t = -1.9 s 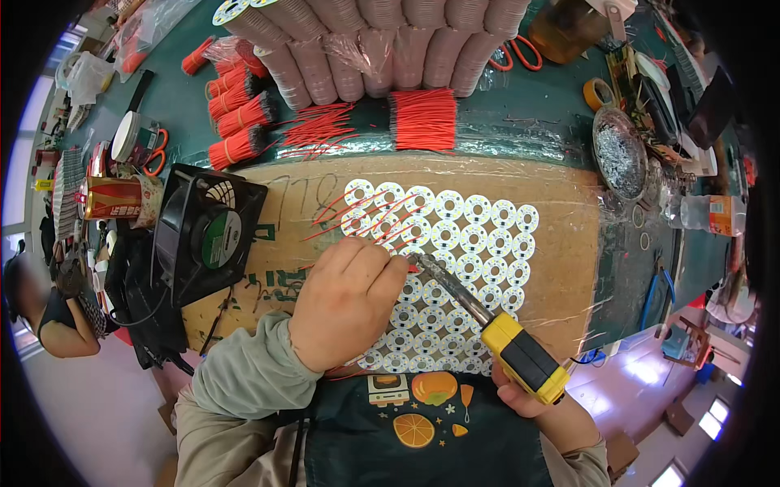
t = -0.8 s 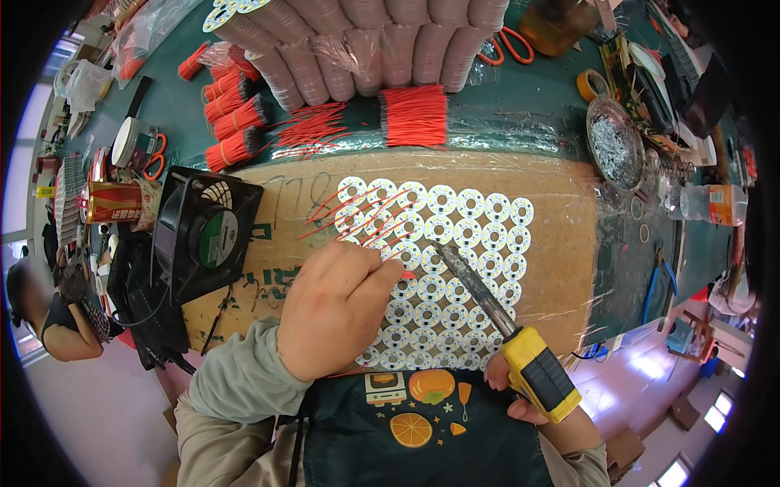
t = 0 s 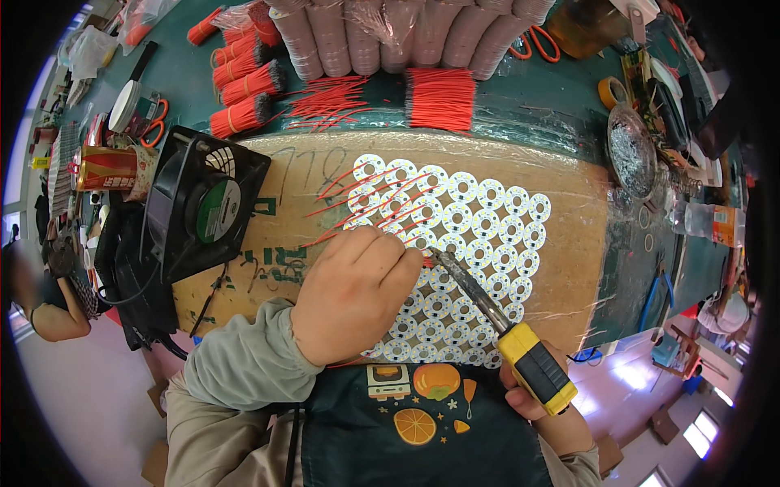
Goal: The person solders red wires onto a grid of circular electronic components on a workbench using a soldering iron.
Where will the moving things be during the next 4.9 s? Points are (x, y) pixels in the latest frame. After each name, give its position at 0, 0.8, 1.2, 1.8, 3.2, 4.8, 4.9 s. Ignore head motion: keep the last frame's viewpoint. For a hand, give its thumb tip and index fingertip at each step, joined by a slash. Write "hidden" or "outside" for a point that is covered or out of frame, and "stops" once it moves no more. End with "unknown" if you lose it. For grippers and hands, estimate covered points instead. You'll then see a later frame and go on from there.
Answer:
yellow soldering iron: (516, 341) (523, 338) (522, 349) (506, 352) (508, 361) (506, 375) (501, 376)
bunch of red wires: (424, 261) (427, 261) (414, 273) (410, 275) (417, 286) (408, 302) (404, 300)
left hand: (392, 277)/(417, 257) (395, 278)/(418, 259) (380, 289)/(405, 268) (381, 295)/(406, 274) (388, 303)/(414, 288) (374, 322)/(402, 304) (371, 324)/(401, 303)
right hand: (488, 406)/(498, 364) (498, 399)/(504, 364) (497, 413)/(500, 370) (481, 414)/(492, 370) (484, 418)/(490, 373) (486, 426)/(502, 399) (482, 425)/(500, 401)

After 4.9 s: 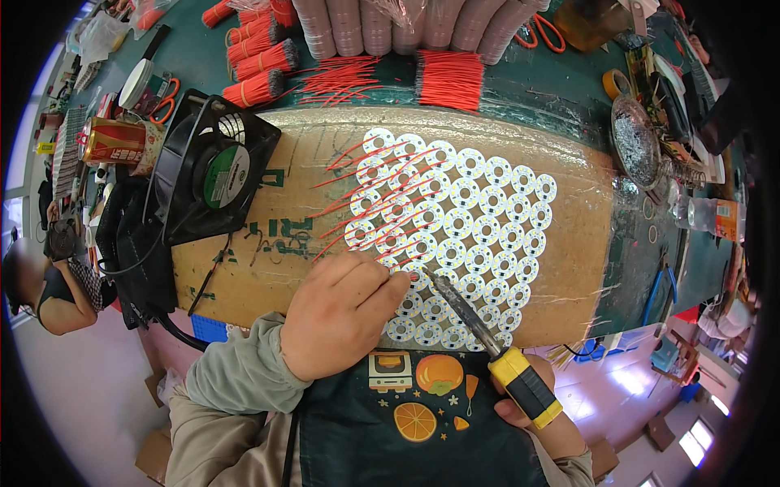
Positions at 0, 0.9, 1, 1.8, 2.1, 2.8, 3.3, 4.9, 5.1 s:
yellow soldering iron: (506, 362) (503, 361) (506, 361) (506, 365) (503, 364) (502, 365) (500, 366) (492, 375) (492, 375)
bunch of red wires: (409, 276) (411, 276) (411, 277) (411, 285) (410, 286) (410, 284) (410, 285) (401, 298) (400, 298)
right hand: (485, 412)/(504, 389) (484, 409)/(501, 387) (488, 410)/(503, 388) (493, 412)/(506, 390) (491, 412)/(507, 392) (488, 413)/(509, 393) (485, 411)/(498, 387) (480, 420)/(480, 383) (481, 420)/(479, 382)

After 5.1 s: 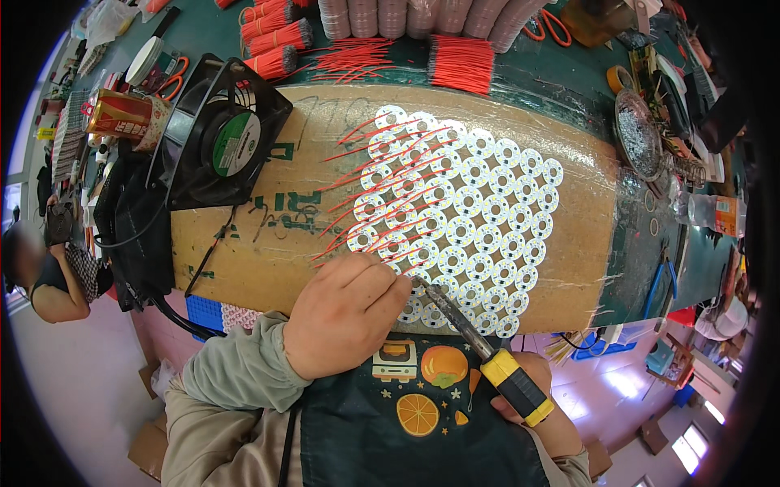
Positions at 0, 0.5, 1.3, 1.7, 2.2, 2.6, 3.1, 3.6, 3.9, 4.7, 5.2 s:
yellow soldering iron: (497, 363) (501, 365) (492, 362) (499, 363) (538, 340) (583, 296) (601, 243) (601, 237) (603, 235) (611, 243) (527, 338)
bunch of red wires: hidden hidden hidden hidden hidden hidden hidden hidden hidden (475, 133) (388, 284)
right hand: (486, 408)/(483, 370) (487, 410)/(486, 371) (477, 402)/(485, 367) (482, 409)/(486, 368) (504, 394)/(510, 364) (575, 360)/(545, 312) (607, 276)/(582, 253) (605, 272)/(588, 252) (607, 272)/(589, 251) (613, 283)/(589, 258) (498, 386)/(501, 359)

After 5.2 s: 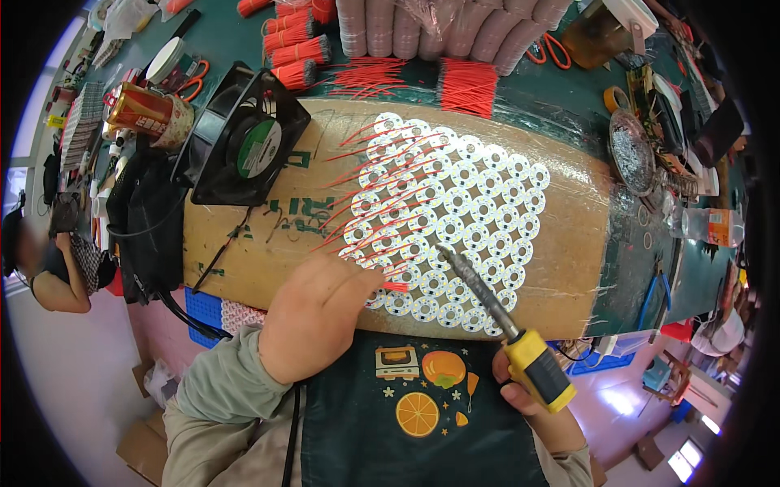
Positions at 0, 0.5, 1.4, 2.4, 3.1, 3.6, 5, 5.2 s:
yellow soldering iron: (522, 345) (494, 370) (496, 368) (497, 361) (501, 360) (512, 364) (490, 366) (489, 366)
bunch of red wires: (391, 286) (397, 302) (398, 301) (398, 300) (399, 299) (393, 301) (388, 307) (387, 307)
left hand: (356, 297)/(376, 274) (370, 318)/(386, 289) (369, 317)/(387, 287) (364, 314)/(389, 289) (363, 314)/(389, 289) (363, 308)/(380, 291) (358, 328)/(375, 304) (359, 329)/(374, 303)
right hand: (493, 390)/(496, 365) (478, 411)/(486, 372) (479, 408)/(484, 373) (479, 400)/(485, 366) (481, 401)/(484, 369) (488, 402)/(490, 375) (472, 405)/(480, 377) (472, 404)/(480, 377)

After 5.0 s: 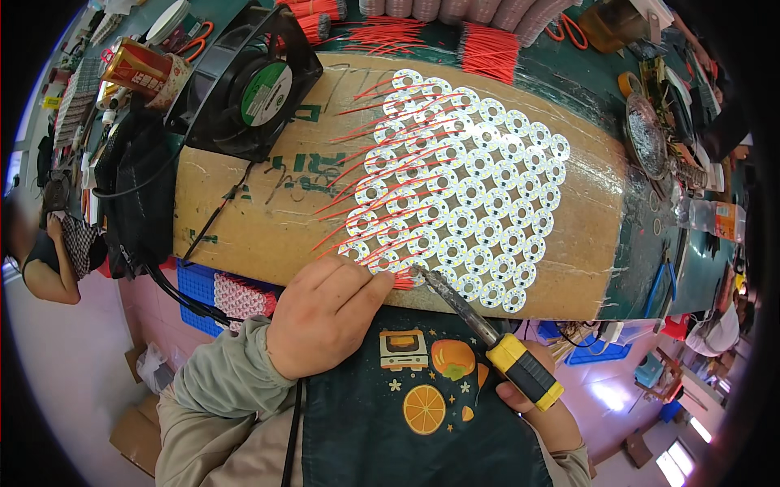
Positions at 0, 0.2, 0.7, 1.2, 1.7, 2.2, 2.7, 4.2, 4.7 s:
yellow soldering iron: (502, 348) (501, 348) (510, 351) (511, 357) (505, 356) (514, 358) (506, 359) (523, 360) (509, 361)
bunch of red wires: (400, 280) (399, 279) (399, 279) (403, 291) (404, 288) (404, 287) (402, 287) (428, 287) (429, 283)
left hand: (366, 304)/(387, 276) (366, 304)/(386, 275) (367, 301)/(385, 275) (370, 313)/(390, 282) (373, 306)/(390, 283) (373, 306)/(392, 281) (361, 300)/(390, 281) (391, 307)/(418, 282) (389, 303)/(420, 282)
right hand: (483, 390)/(492, 360) (483, 390)/(492, 360) (492, 394)/(492, 360) (499, 398)/(513, 379) (495, 396)/(502, 371) (501, 401)/(507, 374) (491, 399)/(499, 362) (505, 405)/(509, 369) (488, 398)/(501, 364)

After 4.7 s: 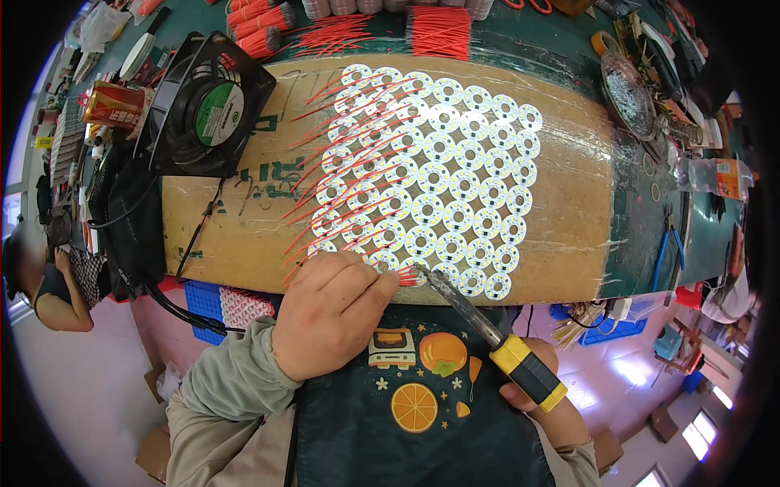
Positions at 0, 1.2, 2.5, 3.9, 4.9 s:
yellow soldering iron: (506, 349) (519, 357) (517, 356) (511, 329) (520, 336)
bunch of red wires: (403, 276) (407, 291) (409, 290) (410, 245) (411, 244)
left hand: (367, 300)/(393, 277) (375, 313)/(392, 281) (379, 315)/(396, 285) (375, 270)/(399, 245) (386, 272)/(397, 243)
right hand: (487, 390)/(497, 354) (507, 401)/(517, 375) (506, 404)/(505, 365) (488, 380)/(497, 343) (496, 384)/(500, 347)

